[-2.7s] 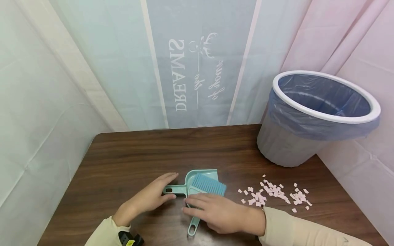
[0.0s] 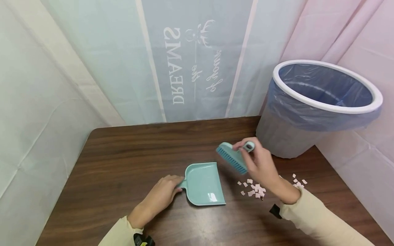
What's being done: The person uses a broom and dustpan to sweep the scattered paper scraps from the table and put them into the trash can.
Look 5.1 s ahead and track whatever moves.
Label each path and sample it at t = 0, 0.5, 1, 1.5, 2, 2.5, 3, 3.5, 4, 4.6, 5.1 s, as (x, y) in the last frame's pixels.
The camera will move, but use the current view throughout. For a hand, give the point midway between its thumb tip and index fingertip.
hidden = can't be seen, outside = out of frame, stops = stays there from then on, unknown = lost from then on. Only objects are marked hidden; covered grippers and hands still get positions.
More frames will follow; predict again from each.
teal hand brush: (235, 156) (262, 158) (271, 172) (261, 178) (250, 177) (241, 173) (236, 159) (235, 165) (238, 171) (247, 188) (244, 176)
pile of pale pink paper scraps: (254, 189) (254, 189) (254, 189) (253, 189) (244, 189) (235, 186) (236, 186) (236, 186) (236, 186) (231, 182) (236, 189)
right hand: (244, 149) (275, 145) (282, 160) (269, 167) (258, 164) (248, 158) (243, 155) (243, 164) (248, 166) (251, 175) (250, 165)

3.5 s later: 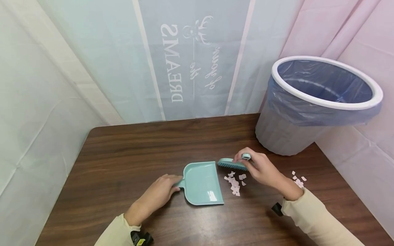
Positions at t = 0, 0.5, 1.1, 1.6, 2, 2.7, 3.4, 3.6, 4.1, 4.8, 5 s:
teal hand brush: (233, 163) (237, 169) (246, 186) (243, 174) (251, 165) (249, 166) (231, 165) (224, 166) (217, 167) (220, 172) (223, 171)
pile of pale pink paper scraps: (235, 183) (235, 184) (229, 179) (235, 187) (235, 182) (235, 182) (225, 181) (220, 181) (213, 183) (205, 184) (205, 184)
right hand: (241, 162) (247, 164) (250, 173) (249, 163) (261, 152) (256, 164) (237, 164) (230, 163) (221, 163) (229, 156) (232, 156)

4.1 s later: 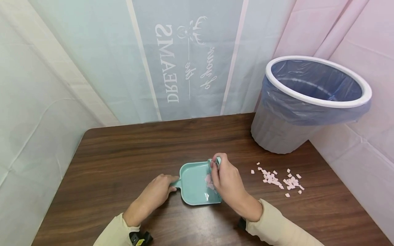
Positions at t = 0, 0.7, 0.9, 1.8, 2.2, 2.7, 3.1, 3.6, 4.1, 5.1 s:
teal plastic dustpan: (197, 183) (197, 183) (197, 183) (197, 183) (197, 183) (197, 183) (197, 183) (197, 183) (199, 182) (201, 138)
teal hand brush: (212, 166) (216, 171) (218, 170) (222, 175) (223, 171) (218, 177) (227, 170) (249, 170) (274, 173) (284, 174)
pile of pale pink paper scraps: (209, 182) (201, 183) (201, 183) (201, 183) (201, 183) (201, 183) (201, 183) (201, 183) (203, 181) (207, 138)
left hand: (181, 187) (179, 186) (180, 186) (180, 187) (180, 186) (180, 186) (180, 186) (179, 186) (182, 183) (182, 138)
right hand: (217, 162) (225, 155) (228, 154) (229, 158) (232, 155) (226, 160) (238, 155) (264, 152) (291, 154) (302, 157)

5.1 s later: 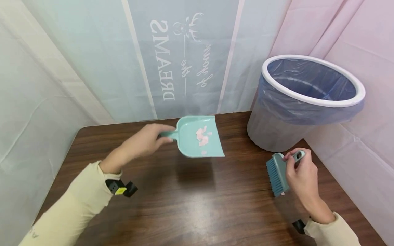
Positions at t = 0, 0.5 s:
teal plastic dustpan: (197, 137) (215, 89)
pile of pale pink paper scraps: (203, 137) (220, 91)
left hand: (177, 137) (190, 85)

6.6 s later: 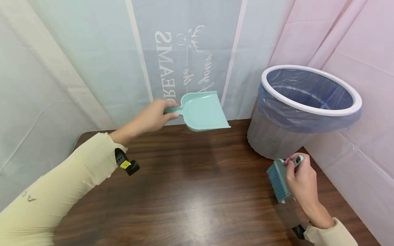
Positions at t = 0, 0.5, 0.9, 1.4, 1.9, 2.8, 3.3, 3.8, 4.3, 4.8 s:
teal plastic dustpan: (202, 111) (192, 138) (182, 166) (177, 184) (177, 194) stops
teal hand brush: (280, 178) (280, 178) (280, 178) (280, 178) (280, 178) (279, 177) (285, 175) (294, 177) (285, 179) (275, 179)
left hand: (182, 111) (170, 141) (161, 168) (157, 189) (158, 197) stops
right hand: (297, 160) (297, 161) (297, 161) (297, 161) (297, 161) (296, 159) (306, 155) (311, 158) (298, 161) (287, 162)

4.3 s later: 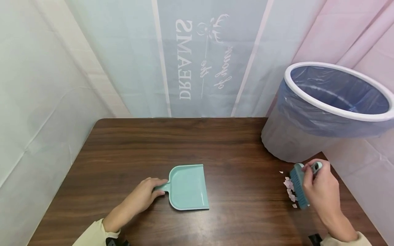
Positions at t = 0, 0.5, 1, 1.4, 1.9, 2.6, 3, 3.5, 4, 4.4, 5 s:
teal hand brush: (300, 183) (289, 182) (277, 179) (264, 177) (248, 175) (259, 167) (249, 170) (239, 164) (236, 175) (244, 180) (242, 183)
pile of pale pink paper scraps: (290, 189) (282, 188) (268, 184) (254, 183) (237, 182) (238, 183) (237, 182) (234, 186) (234, 189) (236, 194) (232, 194)
right hand: (316, 166) (305, 166) (290, 163) (277, 161) (261, 157) (270, 150) (257, 157) (247, 158) (245, 171) (254, 172) (251, 173)

